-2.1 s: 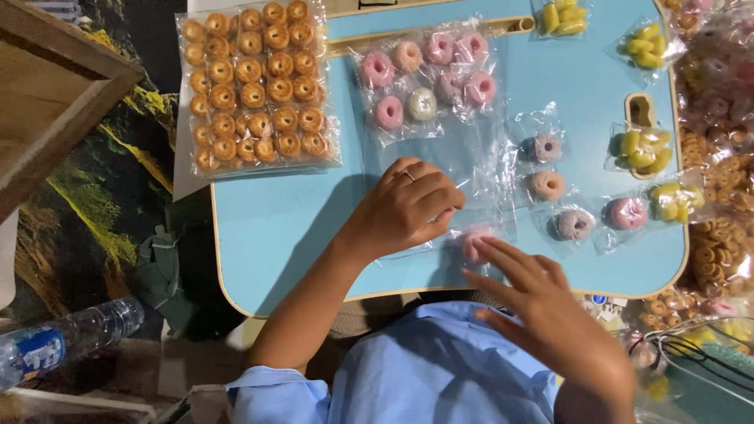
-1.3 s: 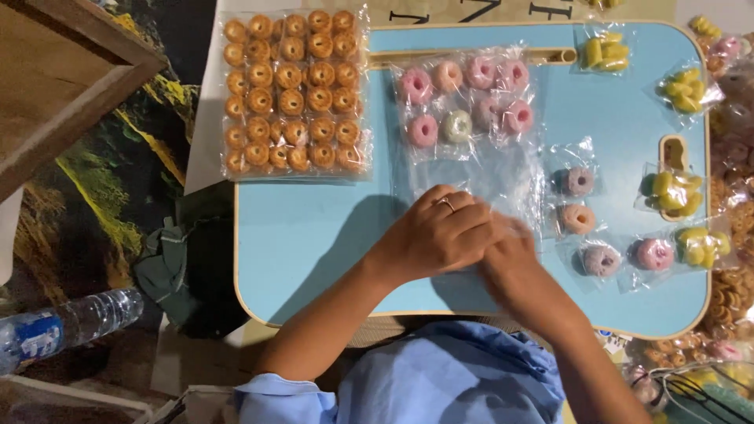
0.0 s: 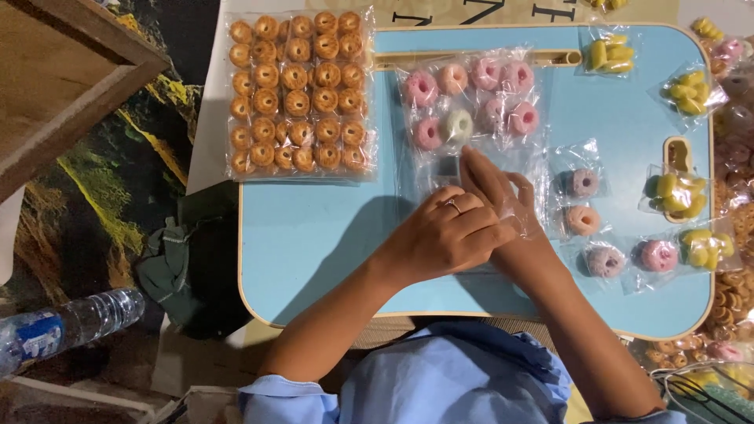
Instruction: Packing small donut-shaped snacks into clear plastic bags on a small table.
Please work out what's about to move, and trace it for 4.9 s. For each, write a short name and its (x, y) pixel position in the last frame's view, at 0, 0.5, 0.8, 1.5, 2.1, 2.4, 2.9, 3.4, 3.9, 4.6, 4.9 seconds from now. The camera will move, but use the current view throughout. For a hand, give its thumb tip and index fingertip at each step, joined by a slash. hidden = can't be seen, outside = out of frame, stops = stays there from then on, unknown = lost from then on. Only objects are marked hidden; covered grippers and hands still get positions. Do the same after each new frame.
right hand: (456, 217)/(454, 162) (466, 207)/(458, 162) (465, 209)/(466, 161) (465, 189)/(457, 162) (465, 205)/(463, 170) (468, 178)/(472, 140) (470, 181)/(478, 150) (465, 185)/(468, 151) (472, 177)/(488, 160) (482, 159)/(506, 123) (462, 169)/(501, 126)

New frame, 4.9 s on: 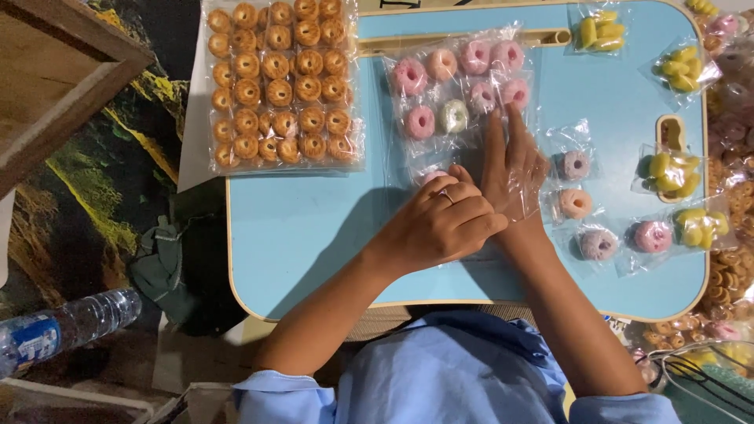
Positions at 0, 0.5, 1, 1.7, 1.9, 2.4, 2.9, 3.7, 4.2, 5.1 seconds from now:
pink wrapped donut snack: (432, 180) (430, 183) (428, 187) (432, 177) (433, 175) (436, 170) stops
pink wrapped donut snack: (652, 236) (652, 236) (652, 236) (652, 236) (652, 236) (652, 236) (652, 236) (666, 246) (507, 109) (477, 103)
left hand: (491, 216)/(491, 222) (504, 244)/(497, 219) (422, 182)/(409, 174) (442, 221)/(445, 164) (440, 223)/(445, 166) (440, 222)/(449, 167) (443, 220)/(456, 167) (447, 222)/(457, 167) (494, 136)/(477, 86) (481, 119)/(475, 91)
right hand: (454, 157)/(493, 111) (485, 181)/(501, 130) (449, 239)/(452, 210) (449, 233)/(434, 187) (441, 229)/(427, 187) (437, 231)/(433, 191) (519, 281)/(498, 262) (674, 271)/(694, 246) (531, 105)/(561, 57) (496, 109)/(520, 77)

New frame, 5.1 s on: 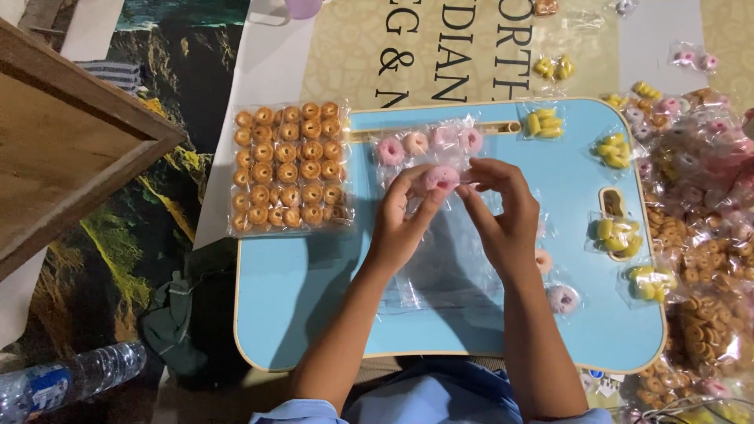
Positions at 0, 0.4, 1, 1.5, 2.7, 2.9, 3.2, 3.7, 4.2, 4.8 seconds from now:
pink wrapped donut snack: (441, 180) (446, 184) (441, 188) (441, 199) (442, 175) (440, 177) (441, 175) (443, 169) (452, 172) (440, 176)
left hand: (442, 193)/(439, 171) (451, 198)/(446, 176) (430, 181)/(421, 155) (423, 180)/(422, 176) (434, 187)/(427, 169) (438, 190)/(429, 169) (438, 189)/(431, 168) (441, 190)/(431, 168) (445, 195)/(438, 170) (434, 189)/(428, 171)
right hand: (455, 185)/(471, 162) (481, 173)/(482, 171) (473, 174)/(469, 178) (460, 177)/(460, 180) (458, 180)/(461, 173) (460, 180)/(462, 174) (453, 184)/(461, 168) (468, 175)/(464, 175) (480, 172)/(469, 187) (460, 179)/(454, 195)

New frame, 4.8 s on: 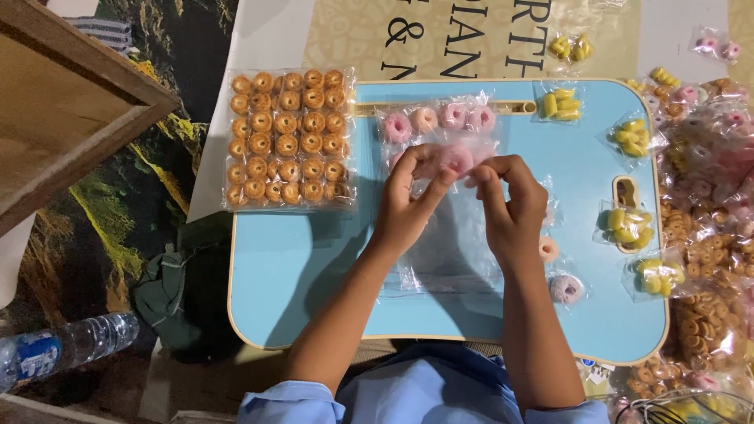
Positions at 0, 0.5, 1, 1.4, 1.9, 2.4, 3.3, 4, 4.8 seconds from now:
pink wrapped donut snack: (456, 160) (443, 153) (453, 158) (460, 165) (459, 183) (474, 181) (463, 162) (456, 157) (514, 139)
left hand: (450, 174)/(444, 154) (439, 165)/(433, 151) (447, 171)/(438, 154) (451, 170)/(446, 155) (447, 167)/(445, 159) (470, 185)/(458, 170) (461, 179)/(451, 159) (456, 176)/(452, 158) (440, 269)/(432, 238)
right hand: (478, 164)/(470, 181) (462, 169)/(461, 181) (468, 165)/(469, 169) (481, 160)/(485, 155) (484, 159)/(487, 161) (507, 156)/(503, 161) (469, 167)/(486, 151) (462, 168)/(481, 147) (523, 148)/(553, 128)

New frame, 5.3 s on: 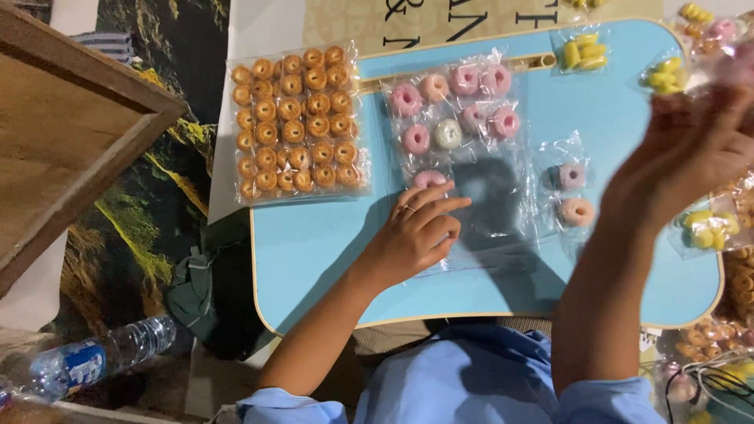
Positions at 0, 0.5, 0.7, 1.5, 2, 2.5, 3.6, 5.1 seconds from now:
pink wrapped donut snack: (735, 65) (493, 273) (484, 245) (477, 194) (464, 180) (450, 177) (453, 169) (453, 165)
left hand: (452, 234)/(452, 230) (452, 234)/(448, 230) (452, 234)/(447, 229) (458, 231)/(445, 230) (399, 204)/(422, 159) (411, 205)/(431, 163) (420, 210)/(445, 171) (466, 230)/(469, 185)
right hand: (735, 97)/(726, 78) (516, 291)/(512, 254) (517, 294)/(519, 245) (464, 256)/(466, 208) (462, 236)/(466, 183) (449, 236)/(451, 179) (436, 227)/(454, 172) (591, 239)/(602, 201)

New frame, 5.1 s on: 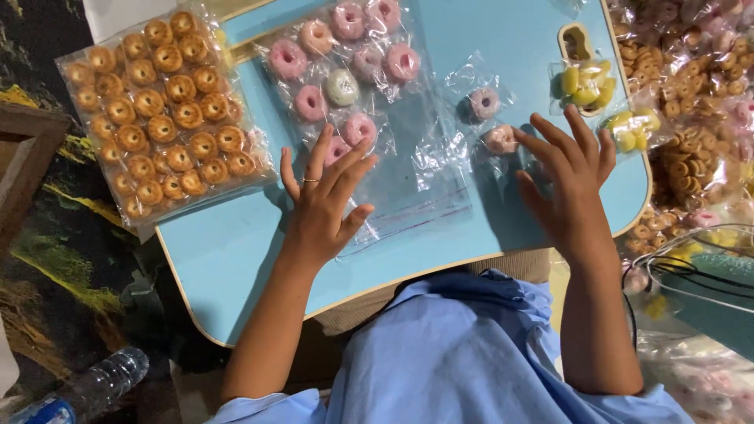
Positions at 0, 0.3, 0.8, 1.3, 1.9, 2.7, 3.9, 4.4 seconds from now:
peach wrapped donut snack: (501, 139) (503, 138) (510, 137) (512, 136) (383, 104) (386, 124) (434, 148) (434, 148)
left hand: (376, 208)/(375, 155) (368, 225)/(375, 170) (361, 237)/(360, 175) (309, 248)/(312, 186) (380, 164)/(356, 134) (361, 143)/(358, 137) (188, 303)/(161, 299) (202, 304)/(214, 299)
right hand: (518, 179)/(517, 136) (526, 145)/(524, 134) (536, 147)/(539, 154) (539, 156)/(544, 165) (424, 118)/(417, 131) (410, 131)/(407, 132) (745, 210)/(699, 164) (660, 180)/(640, 157)

